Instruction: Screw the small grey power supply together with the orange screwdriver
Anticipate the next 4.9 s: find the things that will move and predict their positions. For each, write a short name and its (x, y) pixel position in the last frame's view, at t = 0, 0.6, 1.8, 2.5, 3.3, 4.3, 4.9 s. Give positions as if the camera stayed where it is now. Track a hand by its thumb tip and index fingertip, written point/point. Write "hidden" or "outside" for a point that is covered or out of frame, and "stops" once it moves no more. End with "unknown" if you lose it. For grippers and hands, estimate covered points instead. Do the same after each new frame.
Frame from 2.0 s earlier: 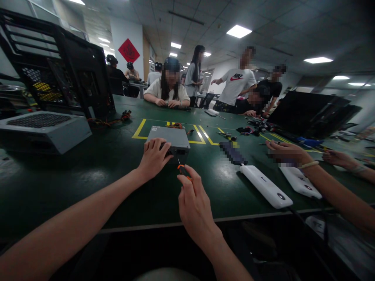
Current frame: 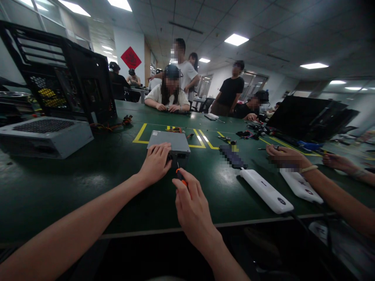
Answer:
right hand: (182, 190)/(175, 179) (185, 185)/(183, 176) (184, 189)/(183, 178) (183, 191)/(178, 177) (184, 190)/(180, 179) (185, 187)/(178, 175) (188, 185)/(185, 175)

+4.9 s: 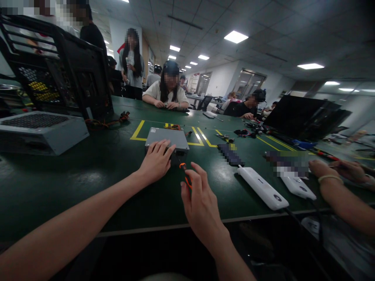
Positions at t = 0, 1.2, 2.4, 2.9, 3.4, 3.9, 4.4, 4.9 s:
orange and black screwdriver: (185, 173) (185, 171) (184, 172) (183, 174) (184, 172) (182, 171) (175, 172) (171, 178)
right hand: (187, 182)/(185, 172) (183, 178)/(181, 169) (185, 183)/(180, 177) (187, 187)/(180, 176) (186, 183)/(182, 173) (177, 181)/(173, 181) (168, 188)/(166, 183) (161, 201)/(165, 186)

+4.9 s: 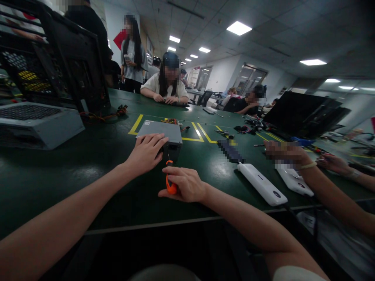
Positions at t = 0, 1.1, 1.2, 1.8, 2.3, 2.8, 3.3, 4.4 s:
right hand: (160, 198)/(164, 183) (166, 195)/(168, 183) (165, 199)/(162, 184) (161, 200)/(156, 187) (163, 198)/(161, 185) (162, 199)/(161, 185) (168, 184)/(163, 179) (170, 179)/(165, 179)

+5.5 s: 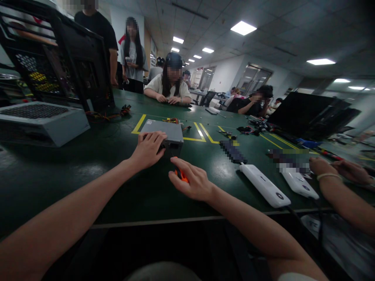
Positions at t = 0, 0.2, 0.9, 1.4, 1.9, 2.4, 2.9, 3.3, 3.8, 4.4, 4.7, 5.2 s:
orange and black screwdriver: (179, 169) (180, 169) (178, 169) (174, 170) (173, 170) (175, 168) (175, 169) (177, 168) (176, 169) (174, 170) (170, 171) (170, 167)
right hand: (174, 174)/(170, 174) (174, 175)/(169, 174) (173, 177)/(169, 178) (171, 180)/(168, 179) (168, 181)/(163, 179) (171, 177)/(165, 176) (170, 178)/(164, 176) (172, 177)/(165, 175) (170, 177)/(164, 176) (169, 177)/(163, 175) (168, 180)/(161, 177) (166, 176)/(164, 170)

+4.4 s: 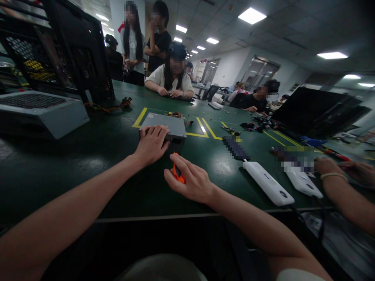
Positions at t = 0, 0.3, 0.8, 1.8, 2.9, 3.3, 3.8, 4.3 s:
orange and black screwdriver: (178, 166) (174, 167) (174, 163) (175, 164) (175, 168) (170, 170) stops
left hand: (168, 141)/(170, 133) (168, 140)/(170, 132) (168, 139)/(170, 132) (167, 138)/(169, 132) (172, 146)/(175, 147) (168, 145)/(174, 131) stops
right hand: (173, 173)/(166, 171) (171, 177)/(164, 173) (170, 172)/(168, 166) (172, 172)/(167, 166) (173, 168)/(172, 163) (172, 164)/(165, 164) stops

